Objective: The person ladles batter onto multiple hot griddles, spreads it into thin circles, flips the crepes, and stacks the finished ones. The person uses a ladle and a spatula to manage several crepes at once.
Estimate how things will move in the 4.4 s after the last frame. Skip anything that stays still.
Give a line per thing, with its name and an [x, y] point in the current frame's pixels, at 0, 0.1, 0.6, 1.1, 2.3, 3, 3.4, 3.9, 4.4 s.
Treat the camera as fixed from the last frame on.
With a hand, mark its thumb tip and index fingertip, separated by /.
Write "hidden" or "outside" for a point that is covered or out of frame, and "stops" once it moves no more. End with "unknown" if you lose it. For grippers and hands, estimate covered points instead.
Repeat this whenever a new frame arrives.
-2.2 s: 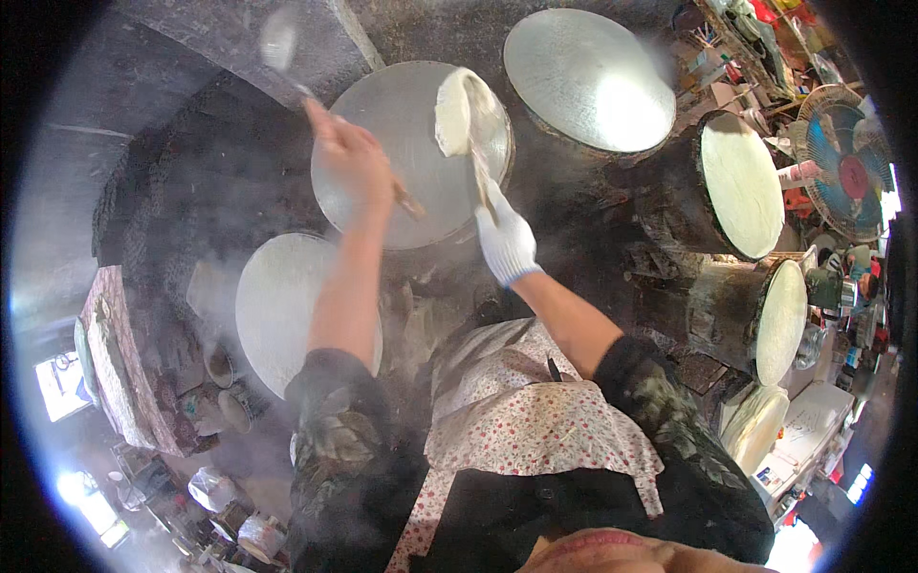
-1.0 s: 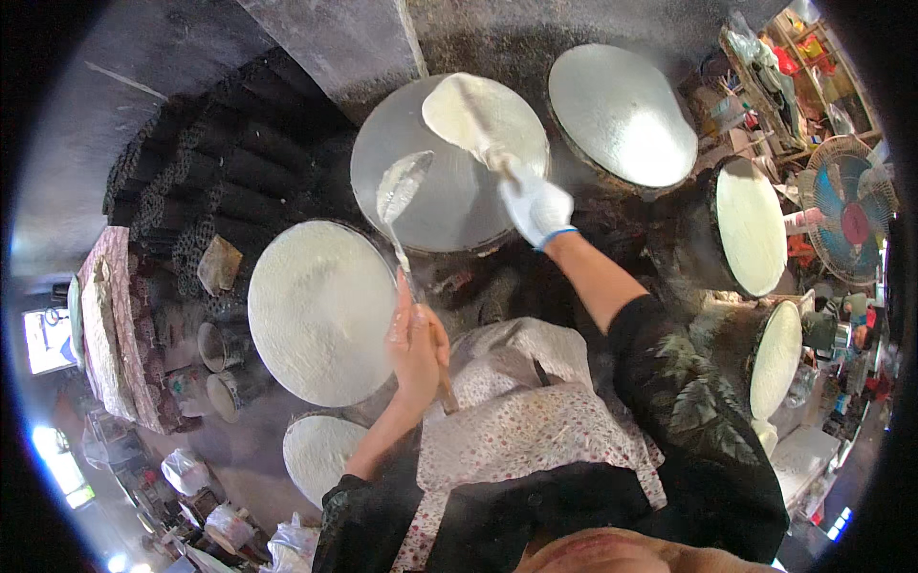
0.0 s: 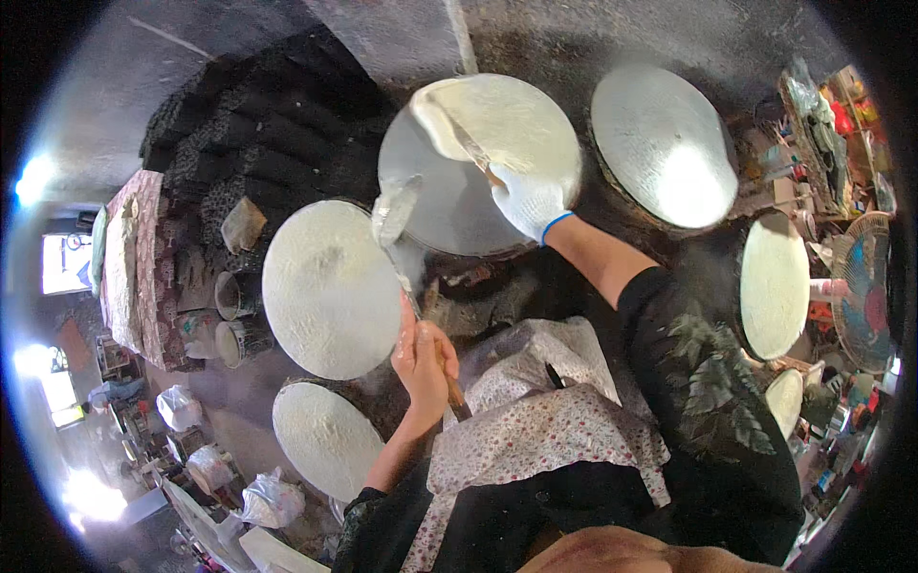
metal ladle with wooden handle: [402, 278] [403, 278] [437, 283] [447, 306] [420, 251] [261, 368] [269, 391] [299, 385] [353, 361]
long flat spatula with wooden handle: [470, 148] [495, 141] [496, 144] [474, 167] [492, 193] [371, 210] [461, 242] [483, 242] [469, 260]
left hand: [422, 326]/[401, 291] [422, 326]/[399, 294] [469, 327]/[439, 297] [479, 346]/[451, 322] [448, 299]/[427, 277] [314, 419]/[251, 371] [306, 432]/[274, 399] [324, 424]/[297, 391] [373, 408]/[346, 366]
right hand: [506, 189]/[502, 170] [527, 178]/[527, 162] [540, 177]/[532, 162] [546, 197]/[524, 180] [556, 196]/[539, 185] [394, 278]/[388, 236] [452, 284]/[461, 244] [477, 279]/[480, 246] [496, 307]/[487, 272]

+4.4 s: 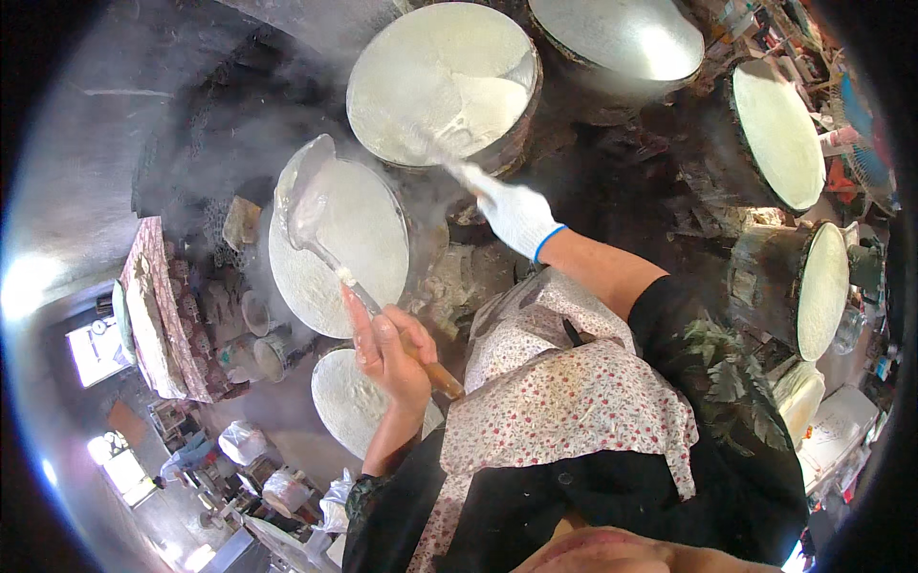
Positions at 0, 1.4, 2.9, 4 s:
metal ladle with wooden handle: [343, 274] [403, 184] [371, 189] [671, 14]
long flat spatula with wooden handle: [450, 163] [520, 78] [508, 119] [719, 60]
left hand: [375, 319]/[339, 284] [430, 229]/[397, 200] [359, 216]/[352, 239] [679, 24]/[665, 16]
right hand: [494, 202]/[473, 169] [547, 139]/[547, 117] [552, 190]/[551, 165] [726, 126]/[726, 104]

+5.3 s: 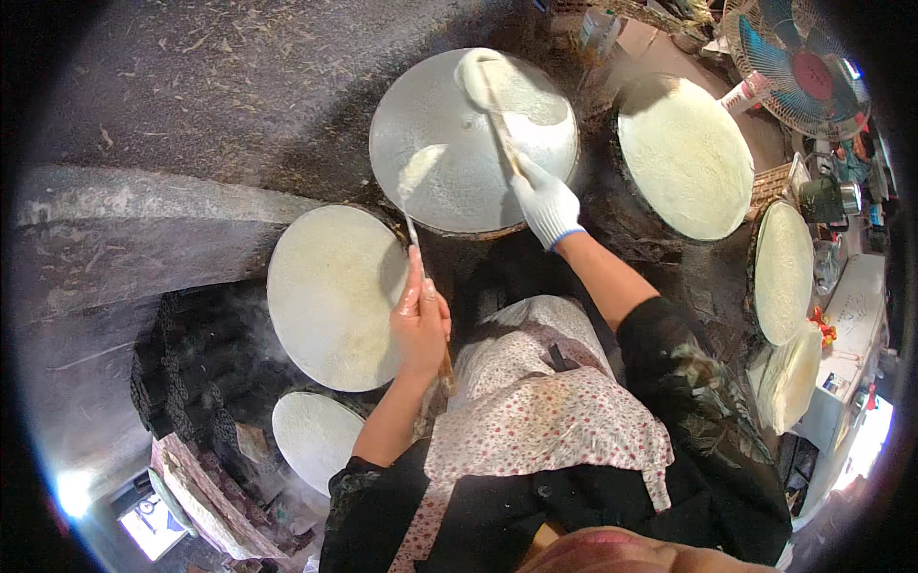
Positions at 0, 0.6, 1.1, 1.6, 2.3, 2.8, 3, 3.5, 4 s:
metal ladle with wooden handle: [412, 231] [422, 251] [452, 250] [474, 253] [491, 272] [493, 282] [491, 290] [403, 223] [475, 269]
long flat spatula with wooden handle: [499, 120] [529, 96] [476, 118] [505, 103] [481, 137] [473, 84] [472, 158] [496, 172] [523, 186]
left hand: [426, 285]/[413, 251] [440, 306]/[421, 269] [479, 300]/[457, 265] [509, 290]/[476, 264] [527, 308]/[496, 285] [531, 318]/[501, 297] [529, 323]/[499, 300] [439, 253]/[413, 237] [508, 311]/[484, 286]
right hand: [530, 175]/[528, 158] [533, 146]/[534, 139] [522, 154]/[508, 140] [543, 128]/[537, 127] [537, 142]/[522, 139] [531, 117]/[524, 112] [543, 160]/[524, 152] [570, 163]/[549, 153] [614, 194]/[594, 177]

